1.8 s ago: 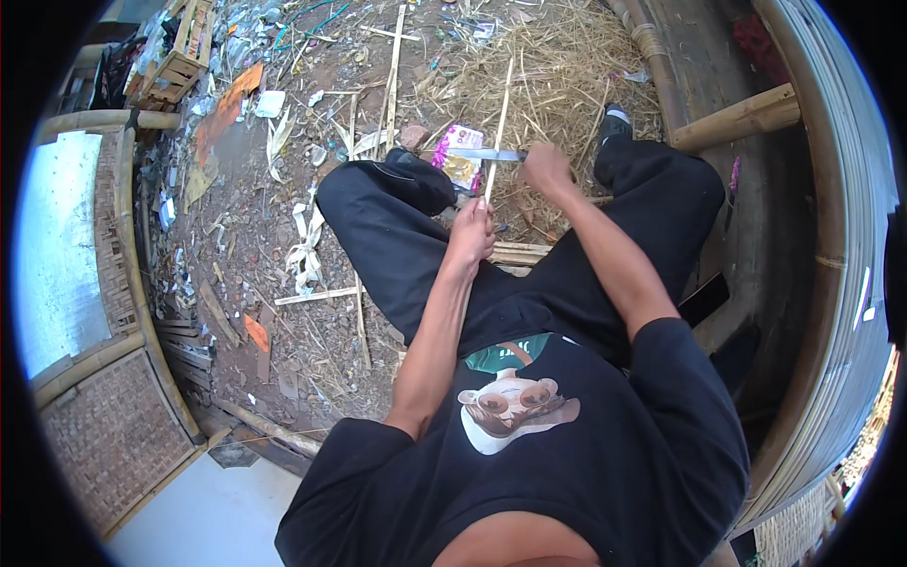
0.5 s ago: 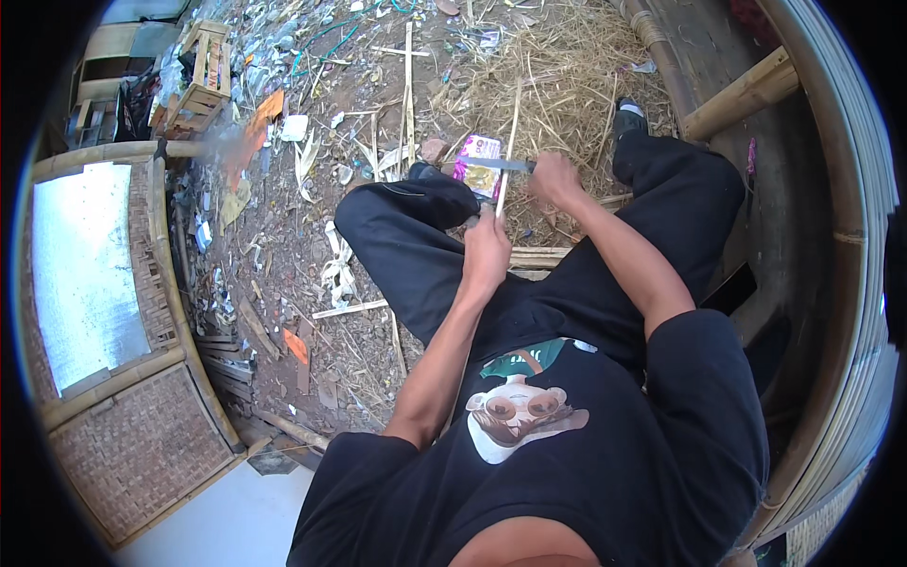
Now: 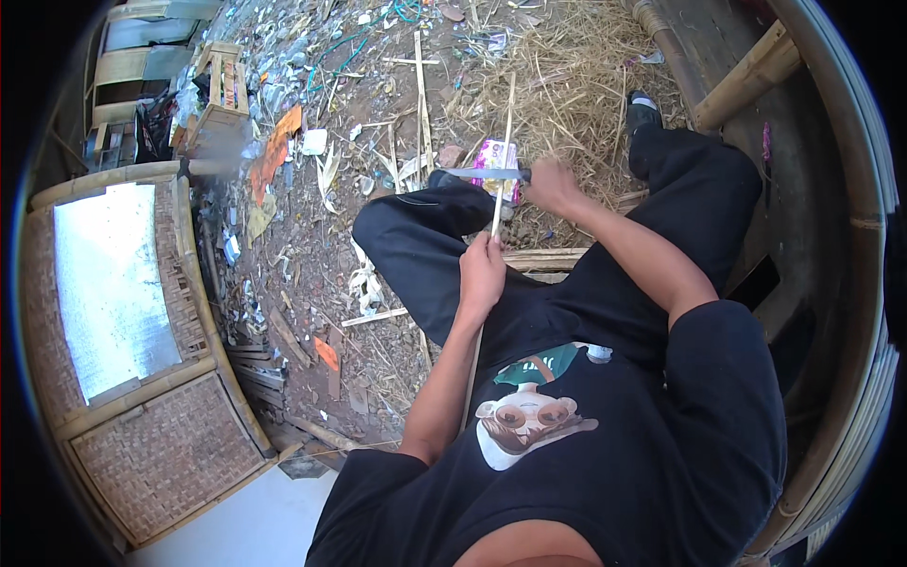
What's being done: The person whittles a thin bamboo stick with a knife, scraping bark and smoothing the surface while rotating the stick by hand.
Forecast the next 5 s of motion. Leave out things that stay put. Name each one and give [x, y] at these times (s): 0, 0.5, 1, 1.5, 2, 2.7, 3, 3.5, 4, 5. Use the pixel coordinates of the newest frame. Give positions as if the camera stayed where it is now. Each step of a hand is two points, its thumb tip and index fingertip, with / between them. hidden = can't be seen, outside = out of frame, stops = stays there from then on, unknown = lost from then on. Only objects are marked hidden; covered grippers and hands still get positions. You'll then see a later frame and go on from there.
thin bamboo stick: [500, 196] [498, 200] [490, 225] [482, 209] [502, 226] [483, 200] [495, 201] [506, 141] [509, 137] [515, 123]
knife with black handle: [507, 174] [542, 156] [596, 111] [520, 117] [588, 65] [507, 106] [507, 154] [497, 159] [518, 187] [546, 130]
left hand: [495, 232]/[497, 240] [481, 266]/[484, 277] [473, 296]/[476, 307] [474, 254]/[481, 268] [451, 264]/[464, 260] [475, 274]/[484, 276] [496, 242]/[504, 238] [501, 228]/[504, 243] [512, 215]/[512, 232] [519, 244]/[510, 244]
right hand: [538, 178]/[542, 173] [541, 160]/[550, 162] [606, 122]/[611, 123] [502, 131]/[515, 153] [552, 61]/[554, 75] [512, 123]/[536, 141] [484, 163]/[495, 173] [505, 175]/[531, 173] [538, 201]/[550, 195] [550, 141]/[558, 141]

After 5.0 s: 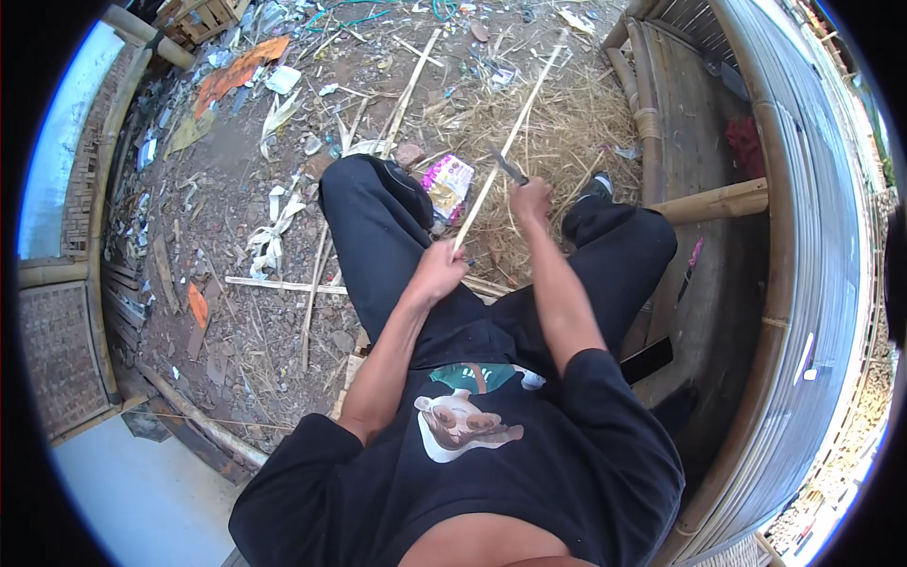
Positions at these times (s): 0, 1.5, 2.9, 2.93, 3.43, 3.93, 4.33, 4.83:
thin bamboo stick: [503, 155] [509, 155] [604, 65] [609, 63] [633, 25] [509, 128] [513, 112] [525, 113]
knife with black handle: [513, 172] [533, 147] [728, 75] [729, 77] [716, 38] [549, 108] [491, 150] [487, 157]
left hand: [457, 261]/[450, 258] [445, 253]/[444, 254] [471, 137]/[458, 88] [476, 133]/[463, 87] [527, 90]/[526, 96] [478, 192]/[486, 205] [472, 170]/[472, 186] [474, 181]/[472, 192]
right hand: [513, 182]/[518, 185] [525, 157]/[530, 168] [682, 18]/[655, 14] [690, 20]/[662, 16] outside [537, 109]/[529, 135] [506, 162]/[514, 162] [502, 173]/[512, 172]

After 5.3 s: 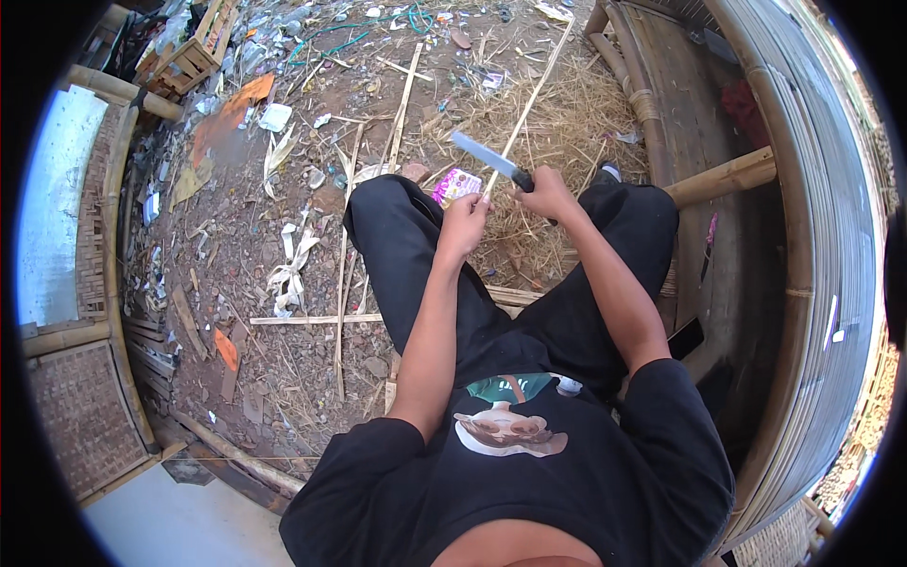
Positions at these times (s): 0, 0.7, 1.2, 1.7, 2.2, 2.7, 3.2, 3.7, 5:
thin bamboo stick: [522, 120] [528, 119] [528, 135] [516, 146] [491, 182] [503, 164] [498, 101] [489, 107] [485, 219]
knife with black handle: [506, 167] [499, 170] [516, 169] [512, 168] [535, 142] [543, 129] [502, 144] [485, 155] [502, 187]
left hand: [486, 194]/[490, 207] [492, 192]/[495, 206] [492, 202]/[491, 213] [479, 222]/[477, 231] [433, 303]/[433, 316] [467, 281]/[458, 275] [479, 163]/[479, 175] [470, 162]/[462, 174] [464, 277]/[461, 283]
right hand: [511, 190]/[533, 193] [522, 190]/[535, 191] [531, 186]/[537, 187] [538, 176]/[545, 175] [555, 166]/[562, 164] [552, 156]/[555, 159] [526, 164]/[531, 166] [510, 177]/[516, 181] [533, 183]/[534, 183]

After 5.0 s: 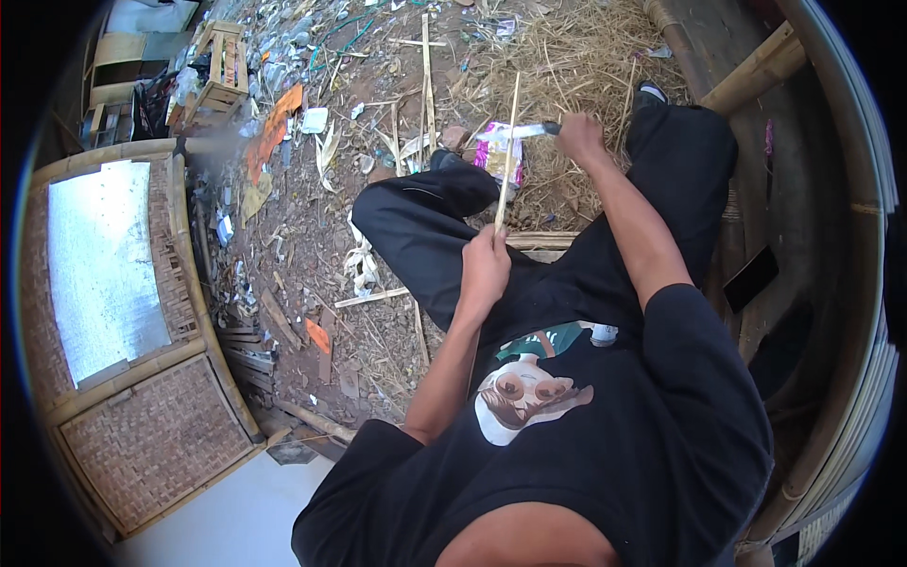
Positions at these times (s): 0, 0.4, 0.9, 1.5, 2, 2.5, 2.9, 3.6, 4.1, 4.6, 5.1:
thin bamboo stick: [507, 167] [507, 256] [490, 200] [479, 159] [483, 125] [504, 125] [517, 156] [480, 225] [482, 190] [511, 114] [548, 125]
knife with black handle: [533, 130] [587, 103] [585, 113] [555, 85] [494, 156] [505, 167] [530, 140] [590, 116] [521, 105] [513, 155] [558, 138]
left hand: [499, 229]/[499, 235] [478, 338]/[485, 338] [478, 242]/[495, 248] [489, 185]/[497, 195] [495, 162]/[490, 184] [503, 172]/[500, 183] [511, 199]/[507, 216] [465, 319]/[464, 333] [486, 217]/[490, 234] [506, 157]/[508, 167] [540, 164]/[536, 171]
right hand: [563, 119]/[566, 119] [602, 110]/[608, 110] [580, 121]/[591, 133] [536, 93]/[558, 115] [525, 161]/[531, 157] [534, 163]/[540, 159] [558, 139]/[562, 140] [608, 123]/[613, 124] [544, 125]/[551, 127] [535, 166]/[545, 162] [572, 144]/[577, 145]

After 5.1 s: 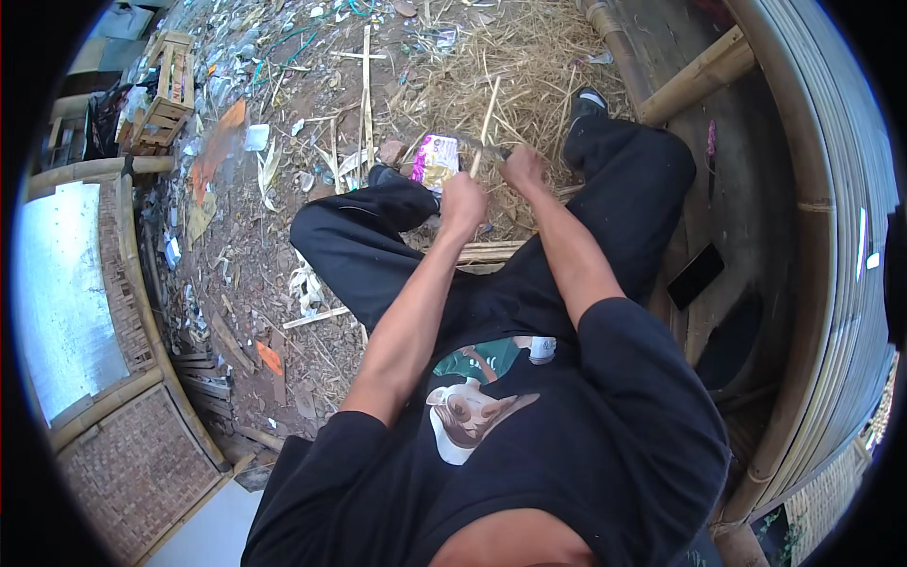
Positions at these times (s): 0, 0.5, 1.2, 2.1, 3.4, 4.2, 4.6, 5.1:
thin bamboo stick: [483, 137] [471, 189] [429, 190] [429, 182] [446, 232] [429, 159] [444, 174] [457, 143]
knife with black handle: [495, 149] [514, 152] [494, 117] [434, 164] [509, 132] [495, 93] [458, 158] [459, 172]
left hand: [475, 177]/[471, 184] [460, 238]/[458, 252] [420, 248]/[426, 259] [436, 176]/[442, 171] [446, 256]/[455, 249] [425, 211]/[426, 206] [440, 189]/[443, 197] [450, 182]/[451, 197]
right hand: [508, 154]/[514, 155] [515, 160]/[523, 157] [499, 137]/[512, 141] [460, 168]/[467, 165] [512, 151]/[520, 151] [490, 110]/[506, 126] [478, 166]/[497, 166] [482, 185]/[495, 182]

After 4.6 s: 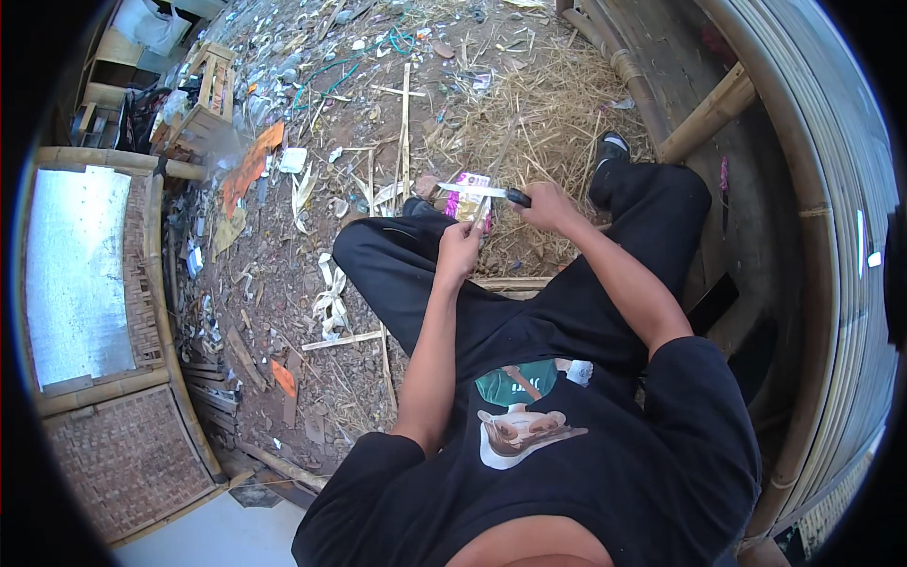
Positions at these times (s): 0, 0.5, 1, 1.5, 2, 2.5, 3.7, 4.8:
thin bamboo stick: [483, 207] [497, 178] [501, 188] [502, 185] [508, 171] [510, 158] [503, 153] [513, 174]
knife with black handle: [497, 193] [496, 206] [497, 214] [502, 211] [571, 179] [530, 157] [500, 199] [575, 117]
left hand: [479, 220]/[481, 228] [489, 214]/[488, 229] [493, 214]/[492, 221] [491, 221]/[489, 227] [489, 223]/[490, 228] [497, 214]/[503, 227] [500, 202]/[489, 217] [507, 218]/[494, 234]
right hand: [515, 201]/[532, 203] [518, 220]/[529, 219] [520, 221]/[530, 219] [522, 212]/[530, 211] [556, 186]/[564, 194] [524, 175]/[536, 187] [519, 211]/[527, 212] [576, 124]/[585, 128]

